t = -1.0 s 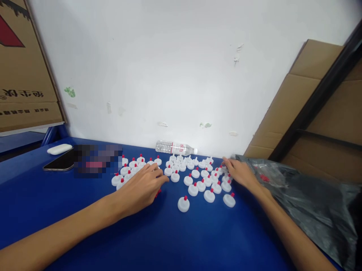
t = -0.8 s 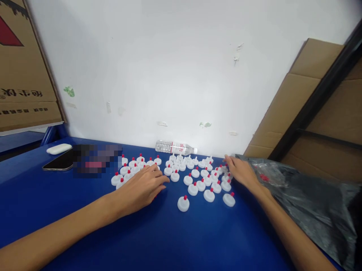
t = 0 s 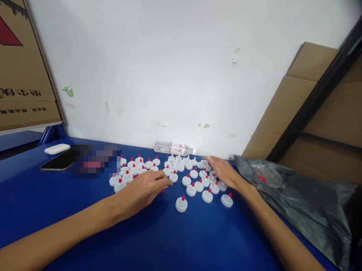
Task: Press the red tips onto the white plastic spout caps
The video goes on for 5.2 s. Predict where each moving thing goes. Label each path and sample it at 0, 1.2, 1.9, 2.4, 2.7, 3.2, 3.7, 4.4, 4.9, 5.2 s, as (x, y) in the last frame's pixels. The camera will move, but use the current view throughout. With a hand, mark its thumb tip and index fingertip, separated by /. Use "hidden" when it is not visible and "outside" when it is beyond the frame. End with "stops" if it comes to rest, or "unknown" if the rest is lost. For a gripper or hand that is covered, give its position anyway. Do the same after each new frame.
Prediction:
white spout cap: (208, 166) (189, 171) (177, 181) (177, 181) (176, 185) (176, 186) (175, 186) (215, 165) stops
small red tip: hidden (169, 174) (170, 178) (169, 180) (169, 182) (170, 185) (170, 185) hidden hidden hidden
left hand: (162, 184)/(172, 186) (167, 178)/(171, 176) (166, 180)/(172, 180) (167, 181)/(174, 176) (166, 183)/(166, 190) (165, 186)/(164, 197) (167, 188)/(165, 198) (157, 184)/(155, 185) stops
right hand: (209, 159)/(203, 160) (190, 178)/(181, 162) (180, 190)/(172, 177) (180, 190)/(173, 177) (177, 192)/(172, 185) (178, 195)/(172, 190) (178, 195)/(172, 193) (214, 156)/(211, 164) (213, 160)/(216, 174) (215, 158)/(213, 166)

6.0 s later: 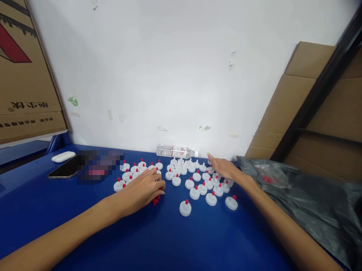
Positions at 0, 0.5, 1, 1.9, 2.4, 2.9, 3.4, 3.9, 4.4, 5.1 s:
white spout cap: (210, 163) (207, 161) (184, 177) (179, 180) (177, 182) (174, 190) (184, 179) (202, 168) (200, 170) hidden
small red tip: hidden hidden (166, 181) (170, 183) (171, 183) (169, 189) hidden hidden hidden hidden
left hand: (163, 191)/(161, 193) (165, 189)/(162, 192) (167, 183)/(172, 181) (169, 186)/(172, 184) (171, 186)/(173, 185) (168, 186)/(166, 198) (168, 182)/(172, 181) (163, 188)/(160, 193) (163, 185)/(162, 188) (166, 184)/(169, 185)
right hand: (207, 155)/(213, 170) (204, 161)/(202, 157) (186, 185)/(178, 180) (180, 192)/(173, 182) (181, 194)/(177, 187) (178, 198)/(173, 194) (183, 185)/(180, 183) (200, 162)/(202, 173) (199, 165)/(210, 180) (202, 166)/(202, 173)

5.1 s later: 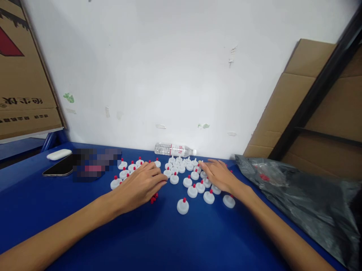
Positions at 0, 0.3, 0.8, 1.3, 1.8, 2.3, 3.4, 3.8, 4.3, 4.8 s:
white spout cap: (201, 164) (202, 162) (196, 163) (176, 173) (175, 175) (175, 180) (199, 159) (202, 166) (202, 167) hidden
small red tip: hidden hidden (163, 174) (166, 175) (168, 177) (169, 179) (201, 152) (200, 163) hidden hidden
left hand: (164, 182)/(167, 183) (163, 180)/(168, 180) (162, 176)/(169, 172) (163, 176)/(171, 171) (163, 179)/(174, 176) (165, 179)/(170, 182) (164, 197)/(164, 198) (159, 199)/(161, 200) (161, 195)/(166, 199) (156, 184)/(172, 185)
right hand: (201, 164)/(200, 172) (203, 159)/(204, 170) (195, 165)/(194, 160) (183, 183)/(171, 177) (185, 184)/(172, 177) (187, 185)/(177, 191) (202, 160)/(197, 156) (202, 161)/(208, 174) (202, 161)/(204, 172) (193, 159)/(198, 171)

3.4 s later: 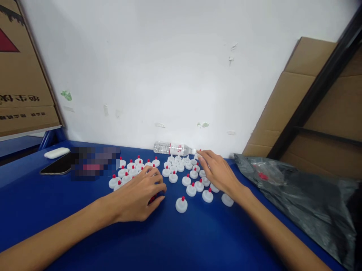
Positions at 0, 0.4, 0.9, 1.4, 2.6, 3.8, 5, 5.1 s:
white spout cap: (199, 157) (201, 165) (201, 165) hidden (199, 166) stops
white spout cap: (193, 161) (193, 161) (193, 161) (193, 161) (173, 177) (172, 180) (189, 167) (189, 168)
small red tip: (200, 151) (199, 162) hidden hidden hidden hidden hidden hidden
left hand: (163, 196)/(162, 197) (158, 198)/(160, 198) (160, 193)/(165, 197) (155, 183)/(170, 183) (159, 179)/(173, 177) (164, 179)/(166, 187) (155, 197)/(151, 194) (155, 195)/(151, 194)
right hand: (201, 158)/(196, 155) (201, 160)/(207, 173) (201, 160)/(203, 171) (192, 158)/(197, 169) (175, 188)/(170, 184) (178, 186)/(174, 190) (189, 166)/(184, 167) (190, 165)/(185, 167)

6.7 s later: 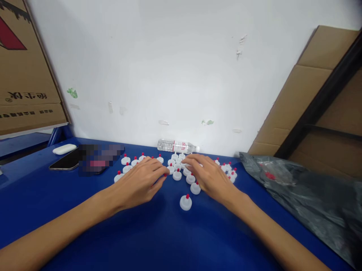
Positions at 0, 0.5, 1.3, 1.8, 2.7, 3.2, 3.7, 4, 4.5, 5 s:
white spout cap: (186, 163) (178, 175) (178, 175) (174, 178) (193, 165) (191, 166) (190, 167) (193, 165) hidden hidden
left hand: (164, 176)/(169, 177) (166, 175)/(172, 176) (167, 175)/(170, 176) (166, 177)/(167, 185) (158, 185)/(150, 188) (153, 189)/(151, 191) (156, 189)/(154, 192) (157, 187)/(157, 191) (159, 187)/(157, 191) (159, 188)/(159, 189)
right hand: (191, 168)/(182, 163) (181, 183)/(172, 173) (180, 183)/(179, 182) (179, 186)/(176, 187) (194, 165)/(188, 162) (190, 169)/(184, 167) (188, 172)/(182, 164) (194, 163)/(188, 163) (189, 162)/(187, 164) (182, 158)/(188, 166)

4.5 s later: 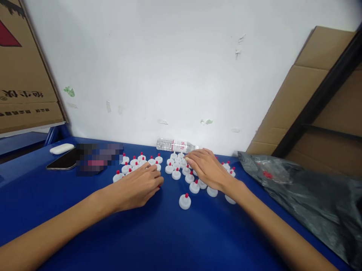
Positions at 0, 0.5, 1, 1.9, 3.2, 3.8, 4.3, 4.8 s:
white spout cap: hidden (182, 156) (182, 156) (172, 165) (172, 169) (173, 174) (174, 174) (190, 160)
left hand: (159, 186)/(157, 190) (159, 187)/(159, 189) (161, 185)/(160, 190) (164, 172)/(168, 171) (165, 169)/(167, 176) (168, 174)/(162, 187) (166, 173)/(162, 186) (163, 188)/(155, 186)
right hand: (189, 161)/(187, 163) (182, 157)/(188, 165) (182, 159)/(187, 168) (181, 172)/(168, 163) (181, 175)/(169, 168) (186, 179)/(167, 179) (184, 180)/(165, 182) (189, 161)/(186, 161)

